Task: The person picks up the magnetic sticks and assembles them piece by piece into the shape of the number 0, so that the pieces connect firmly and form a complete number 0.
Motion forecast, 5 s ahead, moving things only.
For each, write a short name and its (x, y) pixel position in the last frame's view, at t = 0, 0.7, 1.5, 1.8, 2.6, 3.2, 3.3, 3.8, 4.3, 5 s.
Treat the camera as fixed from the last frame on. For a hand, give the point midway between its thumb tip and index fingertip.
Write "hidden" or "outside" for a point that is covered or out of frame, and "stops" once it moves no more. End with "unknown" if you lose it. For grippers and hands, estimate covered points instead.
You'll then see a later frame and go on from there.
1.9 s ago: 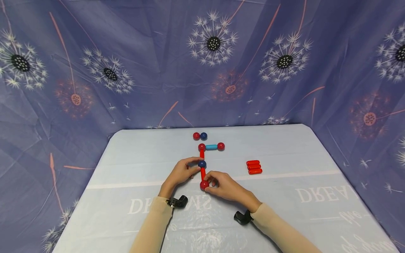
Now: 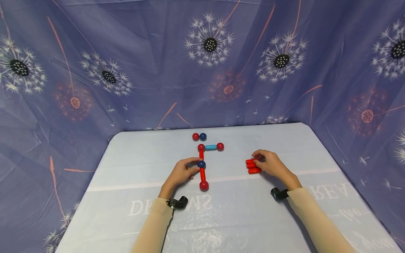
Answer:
red magnetic stick: (252, 162) (249, 158) (228, 168) (222, 176) (216, 183) stops
left hand: (200, 166) (201, 166) (200, 166) (200, 166) (201, 166) (200, 165) (198, 165) (203, 185) stops
right hand: (255, 160) (252, 159) (230, 170) (224, 178) (218, 186) (216, 188) (216, 188) (215, 188) (215, 188) (215, 175)

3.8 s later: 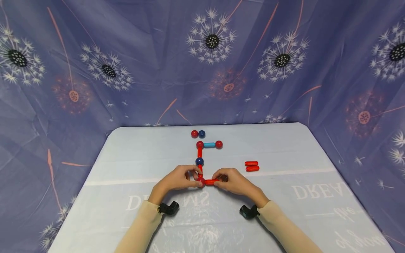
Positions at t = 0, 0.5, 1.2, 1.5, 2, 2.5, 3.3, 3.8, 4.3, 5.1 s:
right hand: (213, 185) (214, 185) (213, 172) (215, 163) (213, 154) (211, 149) (205, 143) (205, 138) (204, 135) (203, 133)

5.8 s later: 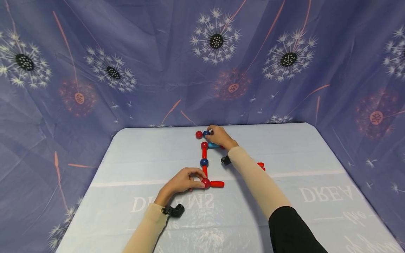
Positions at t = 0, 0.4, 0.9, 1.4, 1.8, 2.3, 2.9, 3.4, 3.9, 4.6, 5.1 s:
blue magnetic ball: (206, 134) (207, 134) (209, 133) (210, 132) (212, 136) (217, 145) (224, 161) (223, 168) (227, 172) (231, 181) (231, 182)
right hand: (206, 133) (207, 133) (209, 132) (210, 131) (213, 135) (218, 146) (224, 162) (225, 170) (228, 174) (232, 183) (232, 185)

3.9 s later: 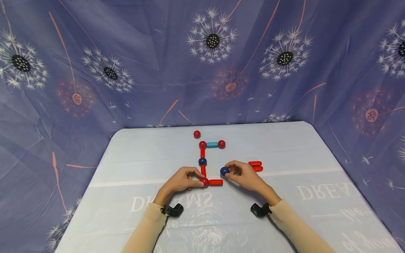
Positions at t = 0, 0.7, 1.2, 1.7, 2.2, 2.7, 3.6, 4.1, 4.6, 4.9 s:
blue magnetic ball: (225, 171) (228, 180) stops
red magnetic stick: (255, 163) (255, 163) (255, 163) (255, 163) (255, 163) (255, 163) (254, 158) (245, 156) (240, 157) (239, 162)
right hand: (226, 173) (229, 182) (229, 184) (228, 184) (235, 174) (248, 164) (251, 160) (243, 156) (239, 156) (238, 159)

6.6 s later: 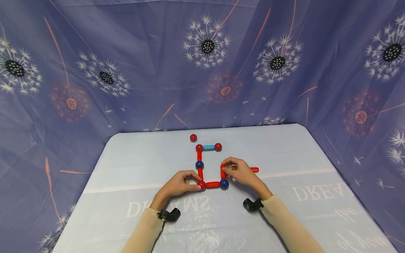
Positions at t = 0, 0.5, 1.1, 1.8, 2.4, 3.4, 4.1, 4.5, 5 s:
left hand: (200, 187) (198, 180) (198, 168) (199, 165) (198, 165) (190, 146) (191, 137) stops
right hand: (223, 168) (223, 169) (224, 169) (224, 169) (226, 174) (224, 186) stops

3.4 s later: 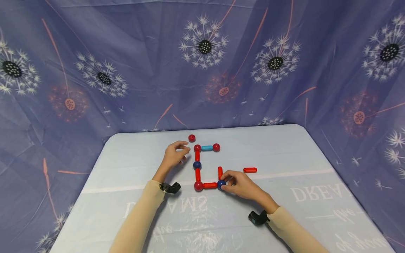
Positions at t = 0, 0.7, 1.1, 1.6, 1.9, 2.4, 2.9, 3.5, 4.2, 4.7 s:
red magnetic ball: (192, 138) (192, 138) (193, 138) (193, 136) (196, 136) (210, 153) (214, 158) (216, 161) (219, 163) (218, 164)
left hand: (188, 146) (190, 137) (192, 138) (193, 136) (196, 136) (210, 152) (214, 159) (217, 161) (219, 162) (202, 158)

